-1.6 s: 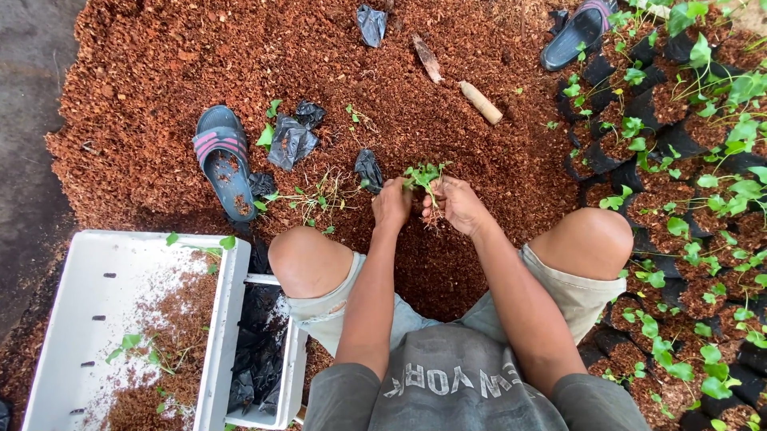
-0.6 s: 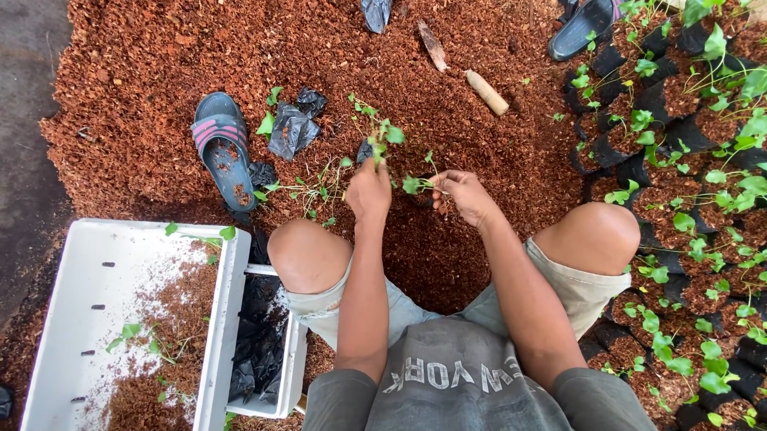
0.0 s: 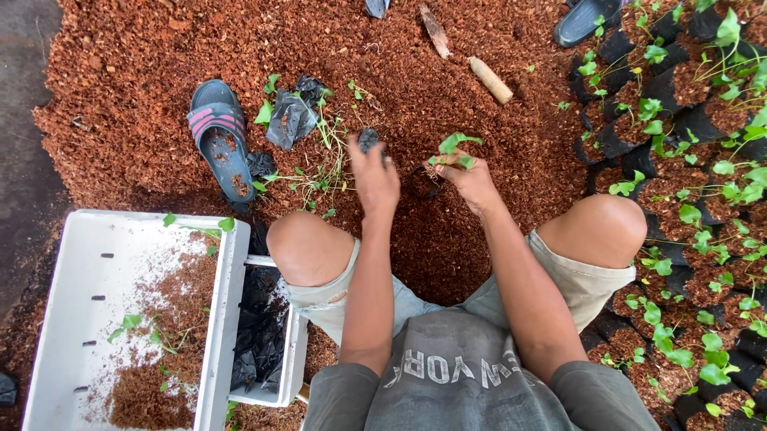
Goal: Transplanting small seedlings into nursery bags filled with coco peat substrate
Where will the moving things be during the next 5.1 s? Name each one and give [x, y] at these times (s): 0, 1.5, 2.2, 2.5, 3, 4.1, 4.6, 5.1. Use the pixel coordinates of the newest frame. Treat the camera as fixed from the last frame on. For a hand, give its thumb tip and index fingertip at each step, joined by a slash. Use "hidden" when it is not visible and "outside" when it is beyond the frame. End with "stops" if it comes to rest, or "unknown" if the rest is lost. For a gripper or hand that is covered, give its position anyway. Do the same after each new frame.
green seedling with broad leaves: [452, 152] [427, 171] [429, 169] [420, 166] [427, 175] [435, 179] [427, 169] [425, 168]
left hand: [388, 162]/[374, 139] [428, 187]/[420, 180] [426, 185]/[427, 178] [419, 177]/[420, 174] [425, 183]/[422, 183] [418, 189]/[424, 171] [422, 178]/[420, 176] [419, 178]/[419, 178]
right hand: [436, 172]/[438, 164] [433, 185]/[432, 181] [434, 188]/[429, 176] [438, 185]/[431, 177] [430, 190]/[429, 179] [447, 184]/[446, 178] [456, 214]/[454, 198] [437, 176]/[437, 167]

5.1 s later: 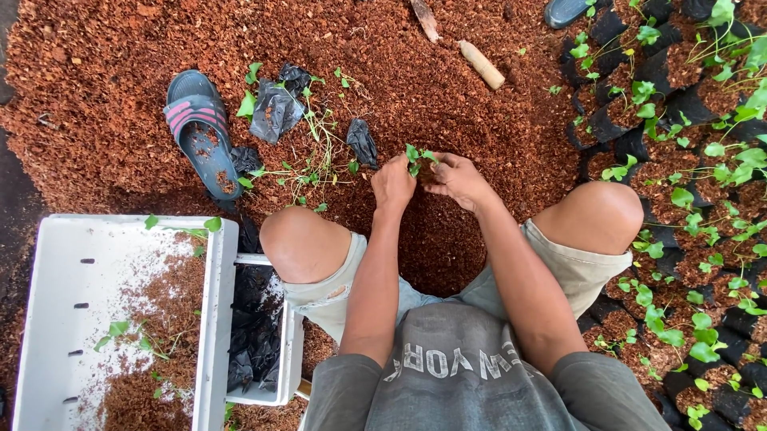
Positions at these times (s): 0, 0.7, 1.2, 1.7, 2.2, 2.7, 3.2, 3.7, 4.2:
green seedling with broad leaves: [417, 159] [428, 168] [439, 184] [443, 189] [437, 186] [426, 163] [420, 159] [426, 167] [425, 168]
small black nursery bag: [423, 174] [430, 176] [420, 167] [415, 168] [409, 165] [427, 174] [424, 174] hidden hidden
left hand: [411, 170]/[411, 170] [414, 175]/[415, 176] [422, 183]/[426, 185] [423, 183]/[426, 186] [418, 177]/[420, 185] [408, 174]/[415, 163] [410, 172]/[411, 168] [413, 173]/[417, 171] [414, 176]/[416, 173]
right hand: [430, 168]/[429, 159] [445, 171]/[444, 167] [451, 191]/[447, 181] [422, 150]/[418, 155] [413, 144]/[403, 150] [433, 207]/[436, 184] [427, 173]/[427, 162] [425, 183]/[426, 178] [429, 181]/[427, 177]

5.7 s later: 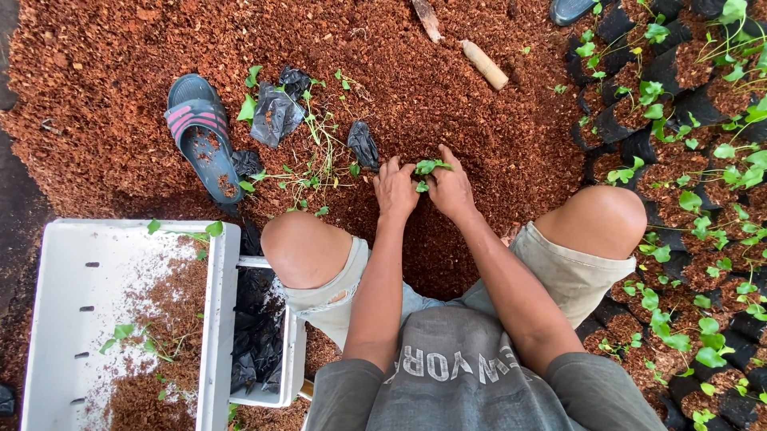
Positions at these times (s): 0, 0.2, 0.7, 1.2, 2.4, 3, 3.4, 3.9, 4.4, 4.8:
left hand: [414, 184]/[415, 169] [414, 182]/[416, 168] [420, 184]/[417, 172] [423, 178]/[422, 169] [420, 178]/[419, 174] [412, 181]/[416, 172] [412, 181]/[415, 172] [417, 185]/[403, 151] [423, 185]/[399, 158] [427, 183]/[411, 159]
right hand: [428, 184]/[426, 174] [429, 182]/[430, 174] [430, 187]/[431, 179] [445, 194]/[460, 176] [432, 182]/[435, 174] [432, 180]/[433, 168] [430, 184]/[432, 173] [439, 174]/[436, 152] [432, 194]/[436, 166] [433, 197]/[444, 175]

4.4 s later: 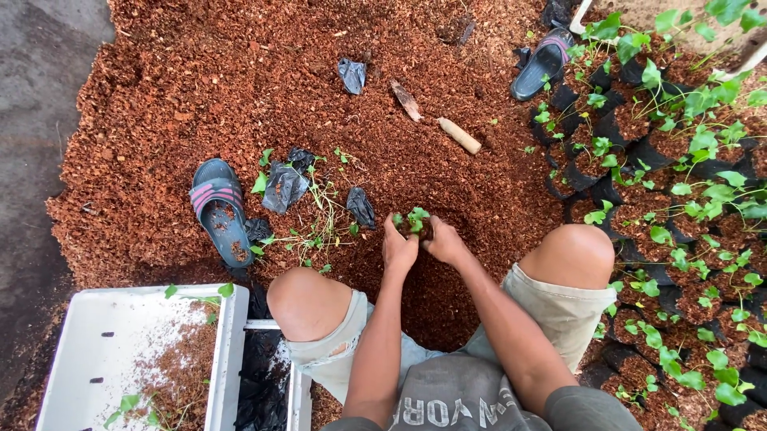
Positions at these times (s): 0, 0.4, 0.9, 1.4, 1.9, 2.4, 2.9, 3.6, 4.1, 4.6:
green seedling with broad leaves: [415, 219] [417, 220] [420, 222] [423, 221] [420, 221] [421, 220] [425, 228] [419, 235] [420, 243] [412, 233]
left hand: [414, 238]/[391, 216] [418, 236]/[402, 216] [420, 233]/[411, 223] [418, 228]/[413, 223] [418, 232]/[413, 220] [421, 233]/[416, 215] [422, 235]/[419, 218] [413, 239]/[416, 235] [412, 245]/[417, 237] [408, 239]/[411, 233]
right hand: [424, 246]/[425, 221] [426, 249]/[433, 229] [425, 260]/[430, 238] [433, 260]/[429, 246] [442, 246]/[434, 231] [438, 245]/[434, 235] [420, 264]/[426, 237] [429, 233]/[430, 221] [427, 225]/[415, 217] [423, 227]/[419, 219]

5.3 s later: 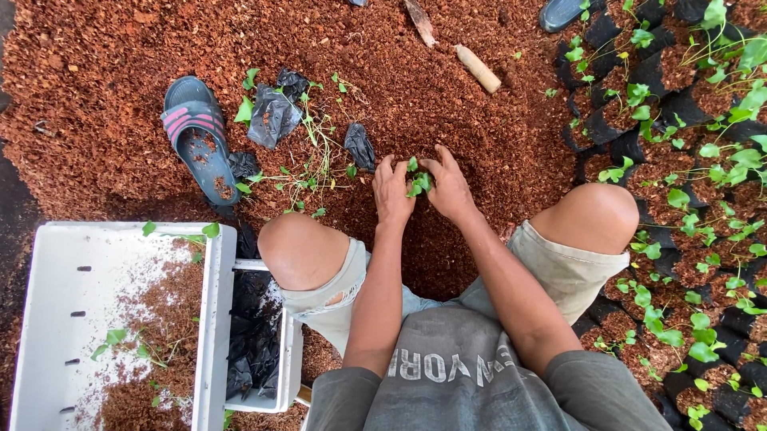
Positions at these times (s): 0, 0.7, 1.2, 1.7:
right hand: [427, 183]/[422, 169] [427, 186]/[429, 179] [428, 195]/[430, 185] [433, 194]/[423, 174]

